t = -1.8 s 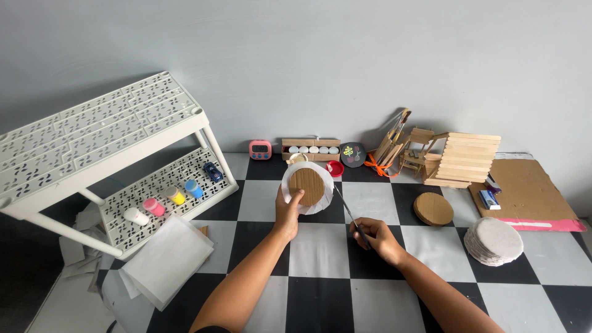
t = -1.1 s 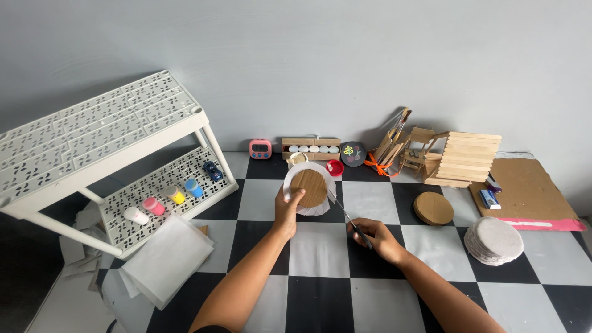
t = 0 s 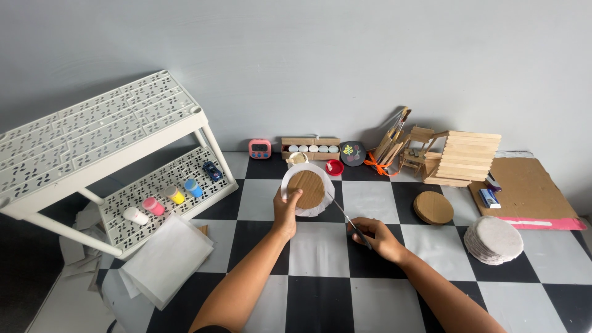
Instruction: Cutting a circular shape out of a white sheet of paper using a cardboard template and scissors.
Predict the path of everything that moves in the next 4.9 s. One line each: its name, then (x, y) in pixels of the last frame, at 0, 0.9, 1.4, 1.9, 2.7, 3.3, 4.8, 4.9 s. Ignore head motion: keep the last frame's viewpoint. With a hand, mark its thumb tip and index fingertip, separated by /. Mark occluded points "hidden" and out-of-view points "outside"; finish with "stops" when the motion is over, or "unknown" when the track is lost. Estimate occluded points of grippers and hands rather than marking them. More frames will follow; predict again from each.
cardboard disc with white paper backing: (306, 189) (305, 188) (303, 188) (306, 189) (304, 187) (340, 221) (313, 188) (313, 188)
scissors: (349, 220) (348, 222) (354, 217) (350, 219) (349, 217) (372, 208) (356, 221) (356, 221)
left hand: (306, 189)/(298, 181) (305, 188)/(296, 180) (302, 187)/(293, 179) (305, 188)/(294, 176) (302, 186)/(291, 176) (334, 221)/(332, 199) (311, 189)/(303, 182) (312, 190)/(304, 182)
right hand: (350, 233)/(346, 232) (349, 235)/(345, 233) (354, 229)/(347, 229) (352, 233)/(348, 231) (352, 235)/(348, 230) (351, 227)/(358, 213) (350, 236)/(351, 236) (349, 236)/(352, 237)

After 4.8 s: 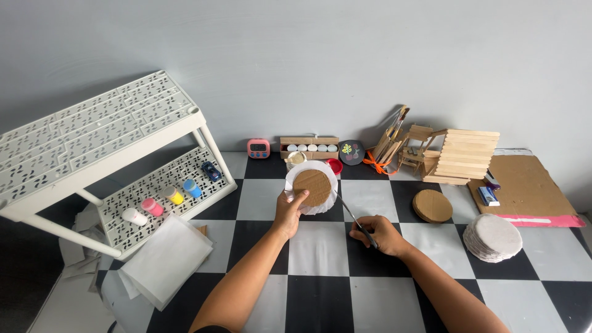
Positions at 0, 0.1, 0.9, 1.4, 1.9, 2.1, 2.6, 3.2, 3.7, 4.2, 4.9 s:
cardboard disc with white paper backing: (312, 188) (312, 187) (312, 188) (307, 185) (313, 191) (313, 191) (311, 190) (311, 189) (311, 190) (308, 188) (342, 219)
scissors: (355, 220) (355, 221) (353, 221) (354, 218) (356, 219) (356, 220) (354, 220) (358, 218) (355, 220) (354, 219) (369, 207)
left hand: (310, 189)/(302, 182) (311, 190)/(303, 182) (311, 190)/(303, 183) (304, 188)/(296, 181) (310, 192)/(302, 184) (310, 193)/(304, 184) (309, 193)/(302, 184) (307, 191)/(298, 180) (308, 191)/(298, 178) (305, 189)/(294, 176) (338, 224)/(336, 205)
right hand: (349, 235)/(350, 236) (349, 236)/(351, 236) (349, 236)/(352, 239) (350, 237)/(353, 235) (351, 234)/(353, 235) (351, 234)/(352, 235) (351, 236)/(355, 237) (352, 234)/(356, 234) (351, 234)/(354, 236) (351, 238)/(353, 235) (349, 228)/(353, 214)

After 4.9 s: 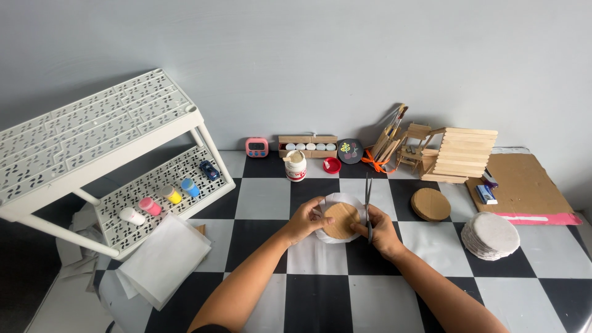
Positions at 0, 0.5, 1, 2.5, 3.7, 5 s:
cardboard disc with white paper backing: (340, 219) (343, 214) (332, 200) (310, 186) (305, 183) (308, 188)
scissors: (367, 207) (370, 203) (371, 201) (349, 223) stops
left hand: (337, 223)/(334, 204) (342, 225)/(339, 218) (331, 208)/(327, 204) (311, 190)/(303, 187) (306, 190)/(299, 186) (306, 193)/(300, 188)
right hand: (347, 228)/(352, 214) (349, 222)/(357, 216) (350, 218)/(357, 209) (341, 237)/(344, 241) (342, 242)/(346, 241) (347, 240)/(351, 242)

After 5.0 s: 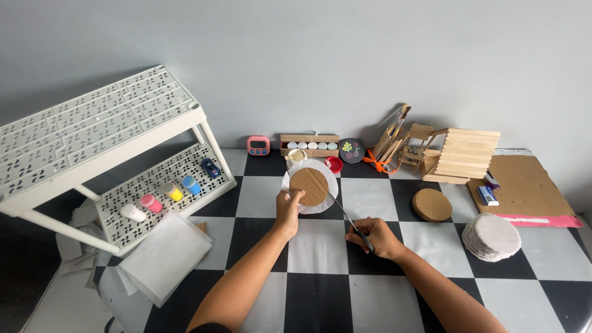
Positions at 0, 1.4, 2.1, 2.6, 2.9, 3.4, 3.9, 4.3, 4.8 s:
cardboard disc with white paper backing: (309, 186) (308, 188) (309, 190) (309, 190) (311, 191) (343, 217) (342, 209) (315, 183) (310, 182)
scissors: (350, 221) (352, 221) (352, 220) (351, 219) (362, 206) (368, 204) (371, 202) (361, 208) (353, 215)
left hand: (307, 191)/(301, 185) (305, 192)/(300, 183) (305, 193)/(301, 183) (305, 193)/(300, 183) (306, 193)/(303, 186) (340, 220)/(340, 201) (338, 213)/(338, 212) (315, 184)/(309, 186) (308, 182)/(300, 181)
right hand: (347, 238)/(351, 240) (348, 237)/(350, 238) (348, 238)/(352, 238) (347, 238)/(353, 239) (352, 221)/(350, 222) (351, 223)/(355, 215) (350, 218)/(355, 211) (350, 221)/(349, 225) (346, 229)/(349, 236)

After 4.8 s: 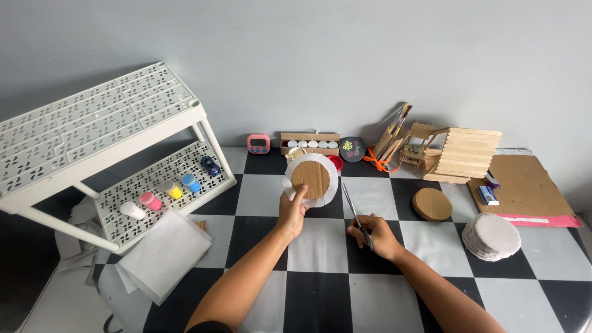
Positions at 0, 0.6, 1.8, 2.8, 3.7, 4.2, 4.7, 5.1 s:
right hand: (347, 228)/(350, 235) (345, 235)/(349, 240) stops

